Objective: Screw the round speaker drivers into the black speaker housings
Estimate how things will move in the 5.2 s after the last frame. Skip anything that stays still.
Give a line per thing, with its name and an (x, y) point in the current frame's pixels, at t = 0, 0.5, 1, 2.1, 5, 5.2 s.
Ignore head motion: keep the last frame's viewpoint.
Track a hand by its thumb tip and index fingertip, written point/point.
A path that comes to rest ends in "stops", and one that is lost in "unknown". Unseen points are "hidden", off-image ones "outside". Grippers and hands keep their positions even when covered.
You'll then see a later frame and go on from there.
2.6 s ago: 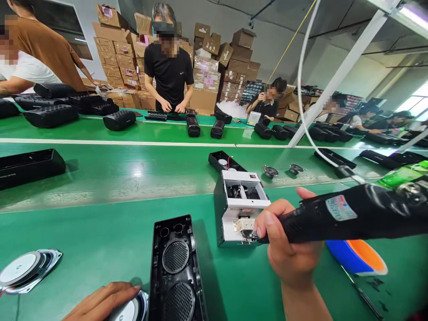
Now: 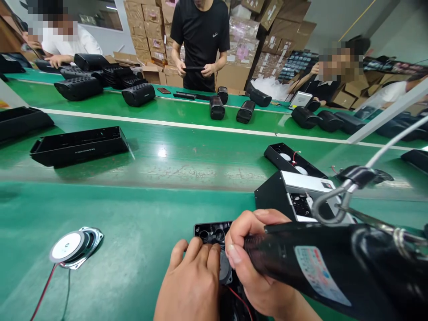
black electric screwdriver: (324, 263) (299, 236) hidden outside outside outside
round silver speaker driver: (74, 247) (74, 247) (74, 247) (74, 247) (109, 284) outside
left hand: (213, 268)/(216, 272) (205, 270)/(219, 258) (217, 267)/(220, 252) (221, 275)/(233, 254) (120, 281)/(129, 248) outside
right hand: (229, 245)/(255, 213) (227, 237)/(245, 213) unknown

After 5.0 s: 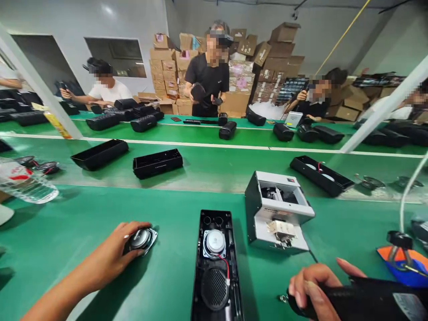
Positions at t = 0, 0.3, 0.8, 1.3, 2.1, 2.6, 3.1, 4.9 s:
black electric screwdriver: (361, 301) (366, 307) outside (363, 315) (359, 310) (409, 248) (326, 209) (293, 249)
round silver speaker driver: (140, 239) (174, 285) (223, 274) (220, 278) (219, 276) (217, 277) (216, 279) (216, 274)
left hand: (145, 245)/(150, 228) (165, 301)/(173, 266) (209, 300)/(226, 271) (211, 315)/(219, 280) (202, 310)/(222, 280) unknown
right hand: (306, 274)/(334, 258) (312, 276)/(342, 260) (320, 284)/(350, 271) (317, 282)/(355, 272) (311, 274)/(356, 259) (331, 217)/(398, 207) (278, 215)/(301, 195) (220, 258)/(231, 239)

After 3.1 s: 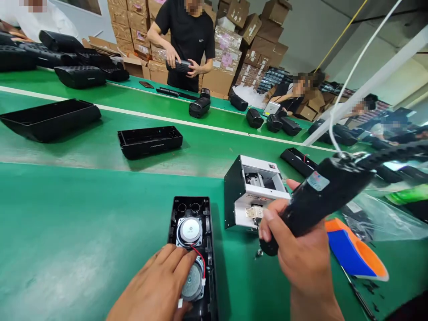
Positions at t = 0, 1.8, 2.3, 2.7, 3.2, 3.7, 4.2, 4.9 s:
black electric screwdriver: (318, 198) (286, 244) (345, 247) (408, 250) (363, 284) (300, 298) (296, 294) outside
black speaker housing: (193, 254) (193, 254) (193, 254) (193, 254) (193, 254) (193, 254) (193, 254) (200, 248)
round silver speaker driver: (190, 231) (190, 231) (190, 231) (190, 231) (190, 231) (190, 231) (190, 231) (196, 221)
round silver speaker driver: (191, 279) (195, 280) (189, 278) (193, 264) (199, 259) (201, 262) (202, 262) (196, 264)
left hand: (170, 299)/(199, 257) (169, 295)/(202, 261) (166, 291)/(199, 237) (175, 274)/(195, 225) (179, 277)/(199, 226) (181, 277)/(200, 225) (181, 276)/(199, 226) (165, 258)/(194, 239)
right hand: (266, 204)/(290, 183) (199, 257)/(213, 233) unknown

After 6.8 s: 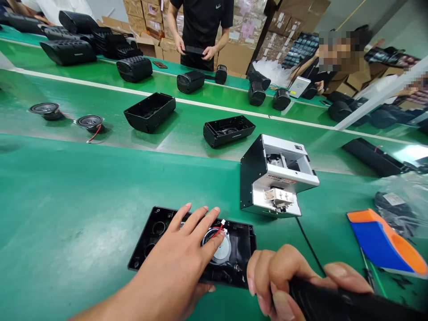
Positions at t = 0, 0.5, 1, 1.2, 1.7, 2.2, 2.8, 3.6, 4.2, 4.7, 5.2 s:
black electric screwdriver: (341, 303) (418, 313) outside outside outside (371, 286) (341, 258) (359, 292) outside outside (350, 283)
black speaker housing: (194, 248) (195, 248) (198, 241) (194, 231) (214, 245) (218, 251) (219, 251) (218, 252) (214, 246) (217, 249) (218, 251)
round silver speaker driver: hidden hidden hidden (183, 246) (212, 267) (213, 279) (215, 278) (215, 276) (212, 270) (212, 275) (214, 276)
round silver speaker driver: (218, 246) (217, 247) (212, 239) (199, 220) (213, 227) stops
left hand: (216, 288)/(223, 236) (204, 299)/(223, 238) (191, 241)/(212, 220) (183, 243)/(192, 205) (195, 267)/(214, 217) (205, 277)/(215, 216) (213, 279)/(223, 219) (202, 275)/(216, 217) (196, 262)/(213, 216) (203, 269)/(212, 215) (206, 279)/(215, 215)

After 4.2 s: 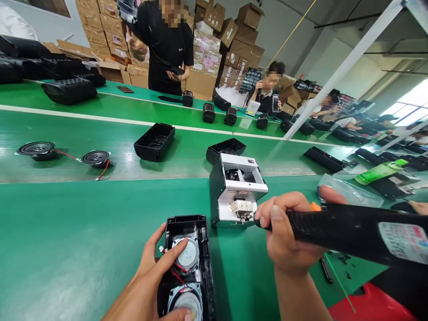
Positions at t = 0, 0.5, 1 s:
black electric screwdriver: (348, 232) (319, 266) (272, 281)
left hand: (169, 303)/(185, 242) (176, 309)/(184, 240) (180, 320)/(187, 240)
right hand: (273, 203)/(321, 190) (283, 238)/(328, 215) (231, 278)/(259, 239)

